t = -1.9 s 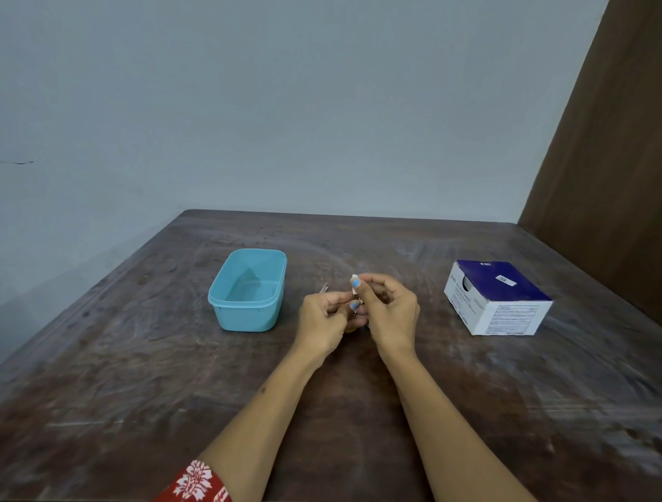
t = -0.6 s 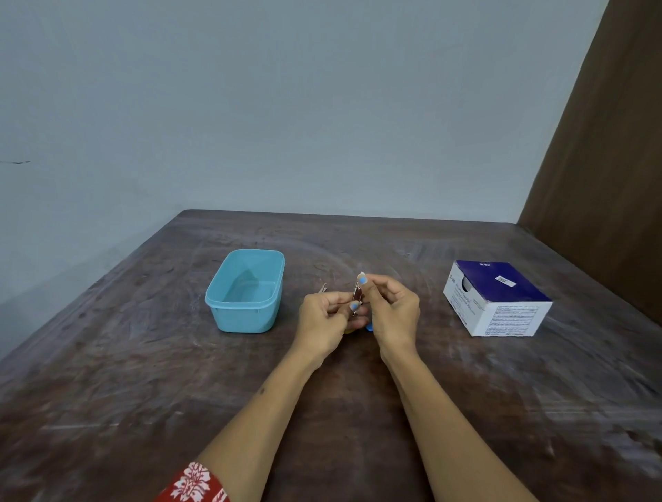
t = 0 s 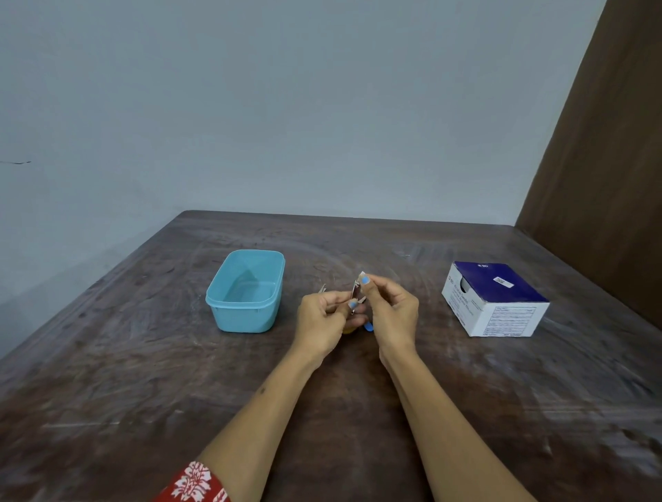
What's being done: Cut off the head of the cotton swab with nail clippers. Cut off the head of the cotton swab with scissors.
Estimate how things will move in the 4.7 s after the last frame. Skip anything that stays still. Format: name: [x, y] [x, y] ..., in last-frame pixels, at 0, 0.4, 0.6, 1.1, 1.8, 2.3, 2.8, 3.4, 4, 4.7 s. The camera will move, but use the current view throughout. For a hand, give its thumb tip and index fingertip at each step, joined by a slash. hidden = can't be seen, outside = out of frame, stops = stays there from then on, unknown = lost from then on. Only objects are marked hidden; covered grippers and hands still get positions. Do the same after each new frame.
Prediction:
metal nail clippers: [357, 292] [352, 292] [350, 288] [344, 281] [345, 269] [264, 259] [258, 296] [268, 296] stops
small yellow-handled scissors: hidden [351, 322] [351, 322] [351, 322] [351, 322] [351, 322] [351, 322] [368, 310] [359, 311] [354, 287]
small white wipe: [363, 275] [358, 279] [353, 280] hidden hidden [370, 284] [372, 283] [392, 288] [391, 287] [367, 282]
left hand: [354, 303]/[360, 295] [351, 300]/[357, 290] [353, 299]/[358, 288] [344, 288]/[349, 288] [339, 276]/[342, 270] [262, 263]/[263, 264] [250, 282]/[253, 283] [369, 317]/[353, 315] [360, 327]/[345, 307] [356, 305]/[358, 287]
right hand: [363, 279]/[361, 277] [359, 286]/[357, 278] [359, 292]/[353, 281] [344, 306]/[343, 305] [347, 302]/[349, 303] [367, 289]/[368, 279] [374, 286]/[373, 273] [399, 285]/[397, 279] [390, 287]/[399, 278] [366, 288]/[373, 271]

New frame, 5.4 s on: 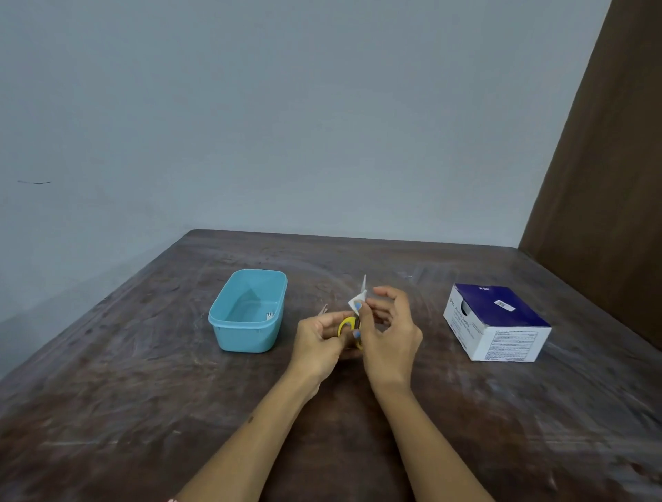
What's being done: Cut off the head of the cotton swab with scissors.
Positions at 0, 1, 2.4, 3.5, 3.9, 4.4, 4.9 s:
small yellow-handled scissors: [356, 317] [367, 332] [344, 302] [347, 297] [345, 298] [356, 302] [343, 291]
small white wipe: [358, 302] [374, 294] [351, 305] [357, 299] [346, 304] [358, 297] [332, 318]
left hand: [359, 329]/[361, 314] [369, 342]/[368, 327] [340, 313]/[342, 299] [339, 303]/[347, 296] [338, 302]/[346, 298] [348, 319]/[360, 302] [330, 306]/[341, 291]
right hand: [362, 306]/[372, 291] [381, 297]/[376, 296] [357, 311]/[351, 297] [360, 303]/[357, 296] [350, 307]/[347, 305] [363, 300]/[357, 294] [344, 319]/[332, 310]

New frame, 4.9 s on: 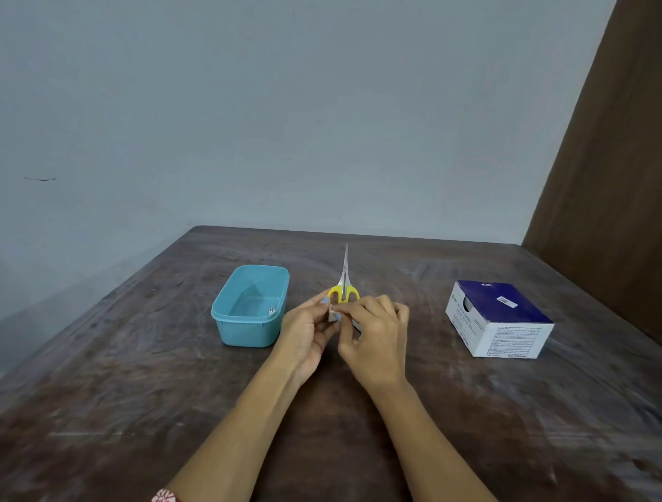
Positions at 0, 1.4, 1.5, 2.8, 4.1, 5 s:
small yellow-handled scissors: [344, 286] [350, 295] [346, 291] [345, 288] [347, 294] [354, 303]
small white wipe: [334, 314] [351, 303] [345, 311] [354, 304] [348, 301] [356, 300]
left hand: [332, 302]/[343, 287] [342, 306]/[353, 294] [338, 304]/[346, 292] [335, 300]/[341, 293] [340, 305]/[346, 296] [347, 312]/[354, 302]
right hand: [346, 314]/[334, 306] [356, 303]/[353, 303] [351, 311]/[346, 309] [353, 310]/[354, 306] [351, 304]/[350, 306] [363, 303]/[357, 299]

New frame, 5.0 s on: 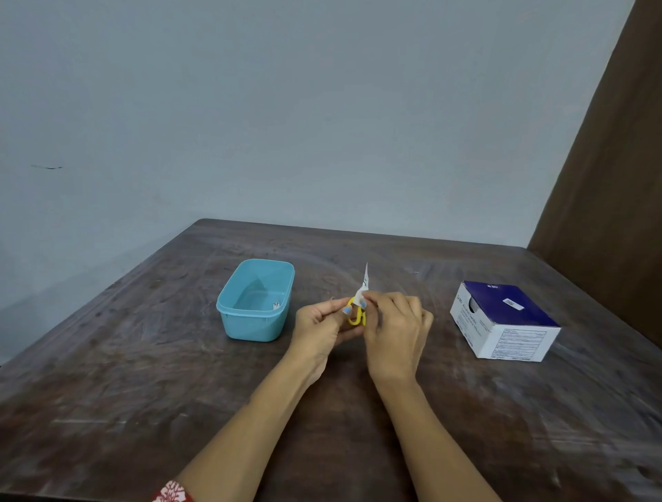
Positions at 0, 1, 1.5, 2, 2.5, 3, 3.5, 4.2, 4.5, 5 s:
small yellow-handled scissors: [359, 300] [351, 286] [350, 288] [346, 297] [345, 296] [352, 293] [353, 290] [354, 294] [354, 291] [355, 289]
small white wipe: [361, 297] [365, 298] [355, 291] [357, 293] [346, 307] [357, 300] [348, 309] [354, 291] [345, 306] [348, 310]
left hand: [352, 309]/[359, 300] [340, 298]/[346, 289] [354, 295]/[361, 290] [348, 296]/[363, 289] [341, 294]/[362, 302] [348, 300]/[367, 303] [340, 292]/[358, 300] [345, 296]/[364, 300] stops
right hand: [369, 300]/[363, 296] [375, 301]/[368, 296] [367, 301]/[359, 295] [367, 298]/[361, 293] [350, 310]/[349, 312] [356, 306]/[354, 303] [348, 314]/[346, 312] [355, 302]/[353, 289] [346, 308]/[344, 309] [349, 307]/[349, 310]

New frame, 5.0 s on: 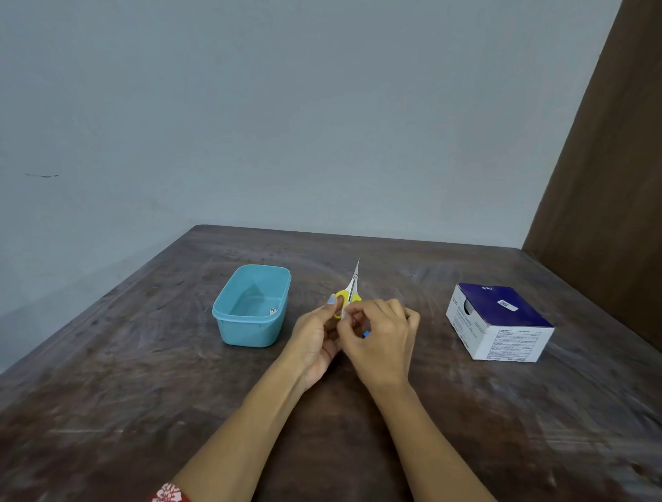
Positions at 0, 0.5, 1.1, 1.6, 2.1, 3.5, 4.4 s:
small yellow-handled scissors: [351, 293] [352, 293] [349, 291] [354, 295] [360, 310] [364, 317] [366, 322]
small white wipe: [344, 314] [354, 301] [349, 315] [354, 302] [365, 298] [372, 294] [381, 291]
left hand: [341, 298]/[356, 301] [347, 302]/[362, 298] [341, 300]/[356, 298] [349, 309]/[360, 295] [354, 324]/[365, 304] [348, 327]/[363, 303] [343, 328]/[365, 309]
right hand: [346, 311]/[345, 314] [359, 302]/[356, 300] [350, 314]/[352, 318] [358, 303]/[356, 305] [366, 302]/[366, 301] [370, 299]/[372, 293] [383, 295]/[382, 292]

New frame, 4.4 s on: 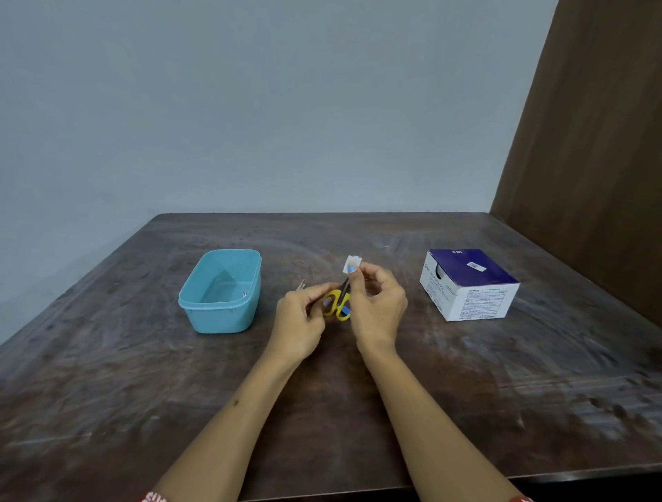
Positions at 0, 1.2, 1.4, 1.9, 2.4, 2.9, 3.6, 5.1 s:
small yellow-handled scissors: [341, 296] [336, 288] [341, 285] [344, 293] [333, 283] [326, 278] [320, 265] hidden
small white wipe: [353, 264] [340, 271] [347, 269] [352, 264] [342, 271] [335, 278] [331, 279] [339, 280]
left hand: [319, 305]/[339, 283] [318, 298]/[332, 277] [335, 295]/[337, 274] [330, 298]/[335, 282] [319, 288]/[320, 271] [314, 286]/[312, 266] [309, 275]/[309, 259] [209, 280]/[203, 269]
right hand: [355, 268]/[354, 264] [340, 276]/[341, 272] [347, 272]/[348, 270] [355, 269]/[355, 264] [347, 276]/[342, 272] [340, 283]/[335, 270] [335, 281]/[329, 275] [339, 275]/[343, 273]

